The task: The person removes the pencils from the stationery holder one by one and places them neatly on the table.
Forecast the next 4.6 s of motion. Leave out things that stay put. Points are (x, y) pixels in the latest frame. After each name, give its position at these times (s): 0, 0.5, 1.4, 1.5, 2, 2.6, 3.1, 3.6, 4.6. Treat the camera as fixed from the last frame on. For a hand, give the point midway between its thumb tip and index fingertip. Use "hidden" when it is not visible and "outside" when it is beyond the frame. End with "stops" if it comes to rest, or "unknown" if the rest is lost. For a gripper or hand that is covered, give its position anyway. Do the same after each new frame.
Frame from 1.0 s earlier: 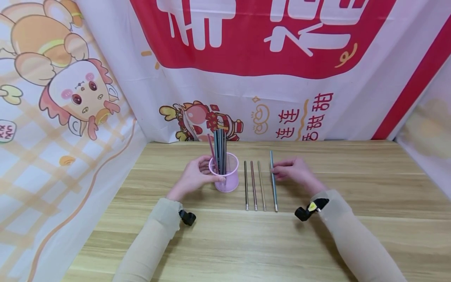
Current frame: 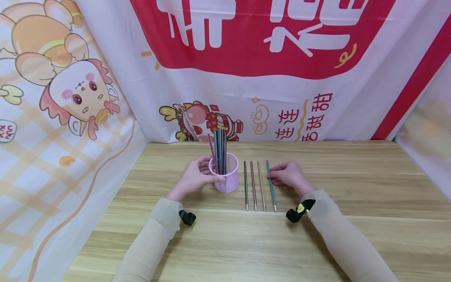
right hand: (265, 172) (265, 172) (265, 172) (266, 170) (264, 151) (240, 150) (228, 146) (224, 146) (222, 146)

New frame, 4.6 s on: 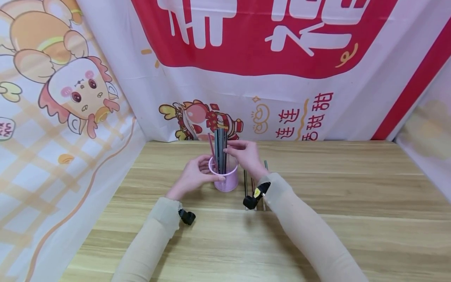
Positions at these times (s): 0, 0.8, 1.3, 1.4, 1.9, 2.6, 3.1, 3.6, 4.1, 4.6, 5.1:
black striped pencil: (225, 152) (232, 146) (247, 135) (251, 133) (274, 139) (282, 169) (283, 182) (281, 184) (280, 184) (280, 184) (279, 178)
right hand: (223, 145) (232, 135) (247, 123) (252, 122) (274, 125) (280, 153) (277, 166) stops

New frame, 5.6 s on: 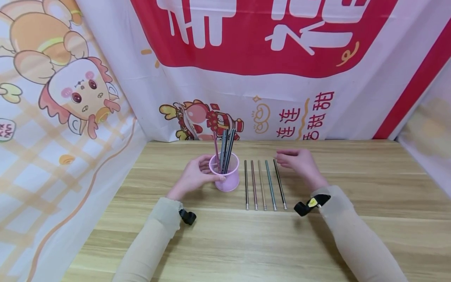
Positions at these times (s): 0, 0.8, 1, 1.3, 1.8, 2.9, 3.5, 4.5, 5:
black pencil: hidden hidden (230, 151) (230, 151) (230, 151) (235, 146) (248, 135) (286, 143) (291, 158)
right hand: (273, 153) (237, 146) (233, 146) (228, 148) (228, 146) (233, 139) (249, 127) (285, 133) (289, 144)

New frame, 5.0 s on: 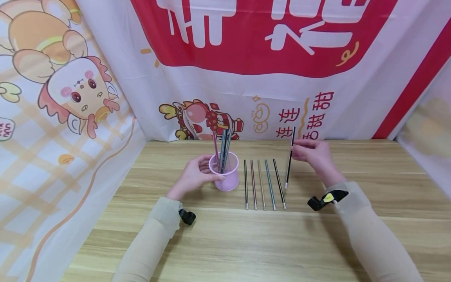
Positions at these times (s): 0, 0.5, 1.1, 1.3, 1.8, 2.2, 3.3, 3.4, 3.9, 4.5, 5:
black pencil: (290, 157) (293, 173) (292, 183) (292, 184) (290, 183) (290, 184) (287, 172) stops
right hand: (289, 144) (289, 158) (286, 169) (285, 169) (284, 170) (284, 171) (283, 152) (279, 150) (252, 146) (230, 145) (225, 145)

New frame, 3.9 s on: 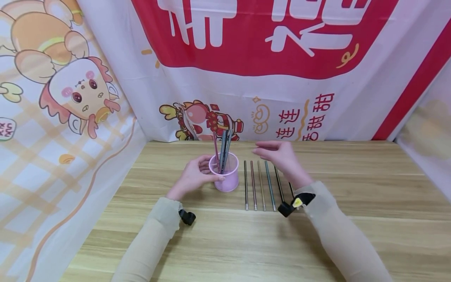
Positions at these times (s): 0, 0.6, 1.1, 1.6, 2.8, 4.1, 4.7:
light blue pencil: hidden hidden (227, 151) (227, 151) (247, 135) (293, 143) (306, 157)
right hand: (252, 147) (230, 146) (225, 146) (226, 146) (248, 125) (292, 131) (305, 143)

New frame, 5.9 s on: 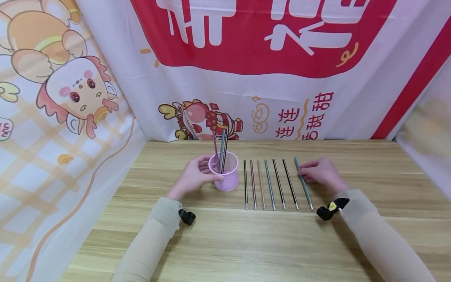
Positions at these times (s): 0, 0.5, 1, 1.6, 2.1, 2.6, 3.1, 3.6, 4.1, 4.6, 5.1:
dark striped pencil: hidden hidden hidden hidden hidden hidden (224, 152) (223, 152) (224, 150) (231, 144) (245, 132)
right hand: (295, 169) (294, 170) (294, 170) (297, 164) (292, 147) (253, 146) (226, 148) (222, 146) (222, 144) (230, 135) (246, 122)

